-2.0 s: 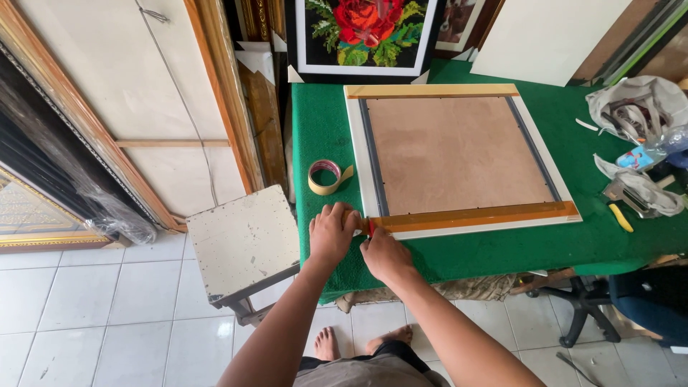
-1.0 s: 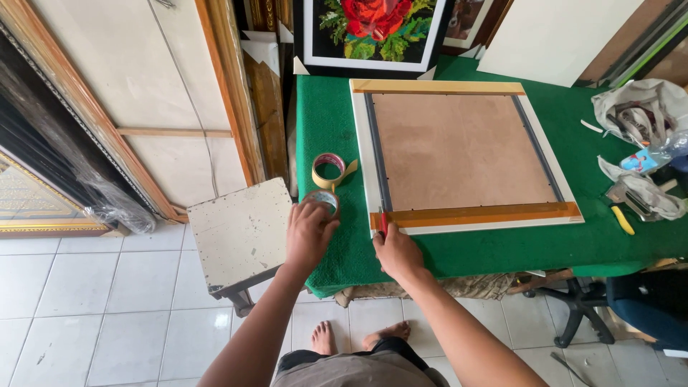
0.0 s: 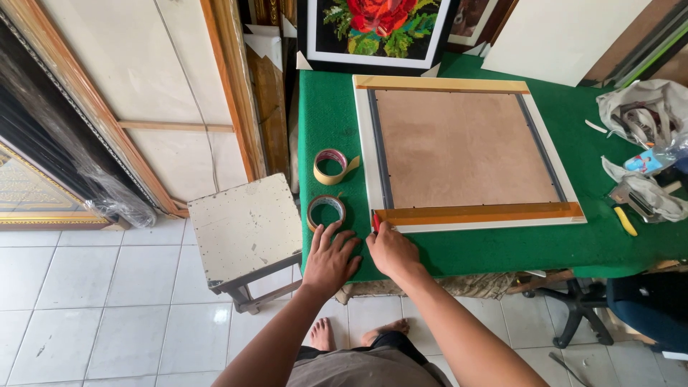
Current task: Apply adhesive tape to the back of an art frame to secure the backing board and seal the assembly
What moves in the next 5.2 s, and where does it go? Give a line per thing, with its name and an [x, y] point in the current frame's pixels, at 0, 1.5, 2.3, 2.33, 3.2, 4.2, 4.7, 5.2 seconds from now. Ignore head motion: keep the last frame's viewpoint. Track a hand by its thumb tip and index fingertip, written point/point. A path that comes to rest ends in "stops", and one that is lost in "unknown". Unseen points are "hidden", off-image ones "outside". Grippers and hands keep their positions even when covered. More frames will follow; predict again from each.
red utility knife: [375, 223] [394, 232] [399, 211] [399, 211] [398, 209] [395, 206] stops
left hand: [360, 257]/[359, 242] [362, 248]/[363, 241] [371, 220]/[376, 220] [371, 219]/[376, 220] [371, 223]/[370, 220] [360, 250]/[359, 245] [345, 259]/[349, 263] [340, 251]/[336, 257]
right hand: [372, 233]/[381, 237] [385, 243]/[390, 248] [392, 216]/[393, 227] [392, 217]/[393, 227] [392, 216]/[393, 226] [387, 218]/[393, 226] [384, 217]/[393, 223] [381, 218]/[388, 223]

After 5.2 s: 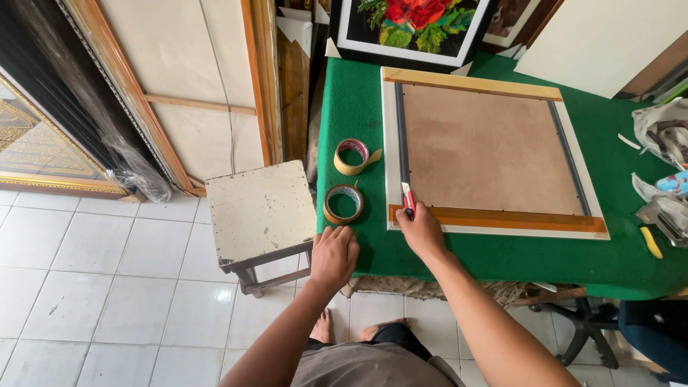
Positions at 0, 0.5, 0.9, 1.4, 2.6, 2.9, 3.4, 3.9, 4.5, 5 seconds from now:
yellow tape roll with red core: [350, 157] [350, 157] [350, 157] [350, 157] [350, 157] [350, 157] [351, 154] [437, 196] [543, 219] [539, 222]
red utility knife: [409, 202] [412, 198] [399, 191] [398, 192] [371, 216] [370, 227] stops
left hand: [354, 240]/[350, 246] [351, 236]/[345, 254] [357, 232]/[349, 252] [362, 242]/[352, 248] [335, 219]/[336, 212] [344, 238]/[341, 224] [352, 167]/[352, 169] [449, 195]/[451, 197] [556, 237]/[547, 216] [551, 236]/[554, 224]
right hand: [398, 211]/[404, 217] [397, 213]/[409, 209] [389, 214]/[399, 205] [390, 219]/[399, 208] [363, 210]/[378, 198] [364, 218]/[373, 208] [395, 195]/[394, 195] [506, 189]/[485, 198] [610, 229]/[614, 223] [619, 229]/[612, 230]

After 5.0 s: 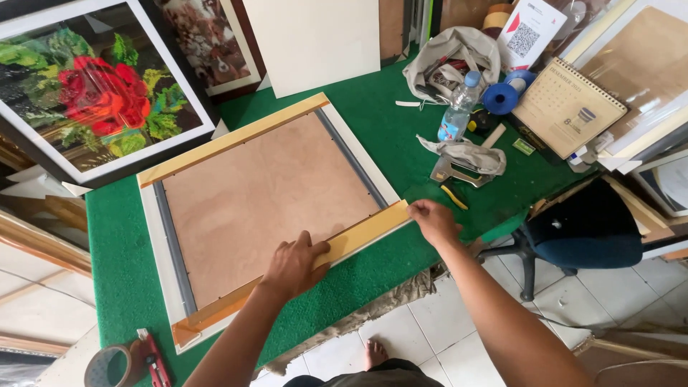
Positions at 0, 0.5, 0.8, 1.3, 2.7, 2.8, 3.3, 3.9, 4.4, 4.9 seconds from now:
yellow tape roll with red core: [314, 258] [320, 255] [321, 254] [322, 252] [193, 316] [162, 333] [82, 372] [144, 347] [121, 349] [123, 348]
red utility knife: [155, 362] [155, 362] [155, 362] [155, 362] [155, 362] [155, 362] [159, 373] [219, 353] [241, 313] [218, 292]
left hand: [327, 267]/[326, 253] [332, 265]/[328, 255] [335, 264]/[328, 256] [334, 262]/[327, 254] [205, 329]/[201, 296] [175, 344]/[172, 310] [107, 374]/[103, 340] [156, 354]/[154, 342] [152, 347]/[156, 342] [154, 345]/[160, 337]
right hand: [408, 209]/[411, 208] [409, 212]/[411, 213] [409, 211]/[411, 214] [409, 210]/[411, 214] [412, 210]/[415, 207] [412, 209]/[415, 204] outside/[129, 377] outside/[199, 363] [201, 350]/[210, 340] [183, 330]/[192, 319]

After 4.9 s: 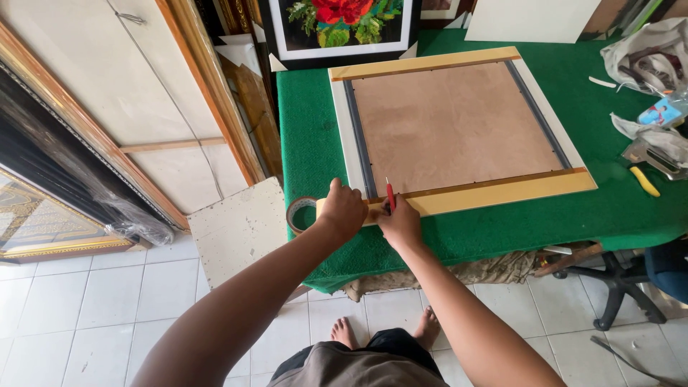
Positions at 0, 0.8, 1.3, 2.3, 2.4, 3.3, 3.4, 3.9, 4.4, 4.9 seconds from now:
yellow tape roll with red core: [328, 210] [328, 209] [331, 209] [336, 211] [334, 210] [330, 213] [330, 215] [329, 215] [328, 215] [331, 195]
red utility knife: [390, 198] [382, 199] [367, 192] [375, 206] [373, 206] [359, 220] [359, 221] [359, 236] [360, 243] [378, 222]
left hand: [352, 216]/[352, 213] [355, 218]/[353, 215] [352, 220]/[356, 205] [346, 226]/[346, 192] [347, 222]/[344, 196] [337, 226]/[338, 200] [336, 227]/[337, 200] [336, 227]/[337, 201] [334, 227]/[335, 200] [342, 211]/[339, 182]
right hand: [377, 213]/[383, 208] [367, 218]/[377, 210] [362, 213]/[369, 203] [364, 217]/[373, 210] [361, 215]/[366, 216] [348, 236]/[357, 248] [348, 235]/[357, 247] [347, 251]/[361, 258] [349, 261]/[362, 266] [366, 223]/[366, 237]

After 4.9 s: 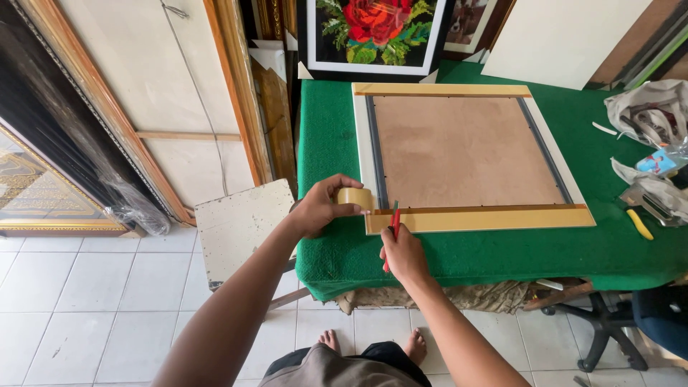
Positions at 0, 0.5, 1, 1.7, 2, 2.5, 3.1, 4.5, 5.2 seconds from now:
yellow tape roll with red core: [353, 199] [334, 172] stops
red utility knife: [393, 231] [347, 193] [345, 212] stops
small gray wiping cloth: [656, 188] [656, 188] [656, 188] [656, 188] [656, 188] [646, 185] [590, 216] [450, 214] [405, 206]
left hand: [365, 215]/[364, 187] [331, 180]/[334, 171] [335, 197]/[337, 178] [541, 240]/[541, 233] [611, 228]/[611, 224] [630, 205]/[626, 204] [559, 238]/[564, 223] [397, 251]/[383, 219] [395, 256]/[376, 226]
right hand: [383, 230]/[381, 243] [337, 202]/[349, 205] [348, 205]/[362, 199] [584, 225]/[569, 226] [651, 209]/[648, 207] [677, 180]/[670, 186] [594, 203]/[602, 200] [442, 216]/[440, 213] [386, 215]/[379, 213]

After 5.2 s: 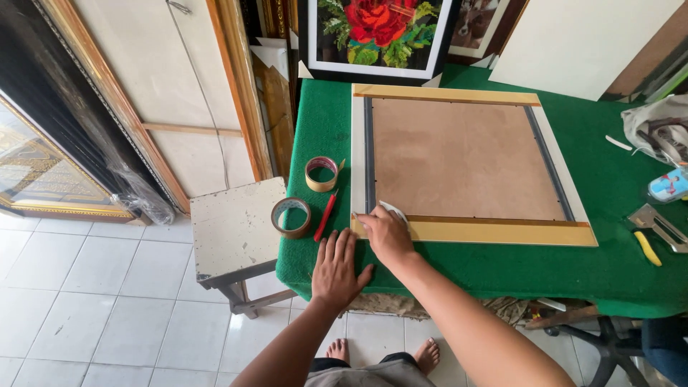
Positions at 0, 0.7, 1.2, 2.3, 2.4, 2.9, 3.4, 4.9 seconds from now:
small gray wiping cloth: [391, 216] [386, 221] [401, 227] [492, 232] [510, 235] [517, 243] [529, 232] [592, 261]
left hand: [373, 269]/[355, 236] [374, 270]/[348, 247] [372, 271]/[352, 240] [374, 266]/[357, 233] [376, 263]/[357, 233] [450, 267]/[442, 231] [538, 251]/[521, 230] [585, 261]/[581, 231]
right hand: [368, 225]/[361, 223] [358, 234]/[353, 234] [380, 244]/[373, 242] [480, 233]/[479, 231] [505, 232]/[504, 229] [520, 233]/[523, 234] [513, 234]/[511, 229] [607, 248]/[601, 244]

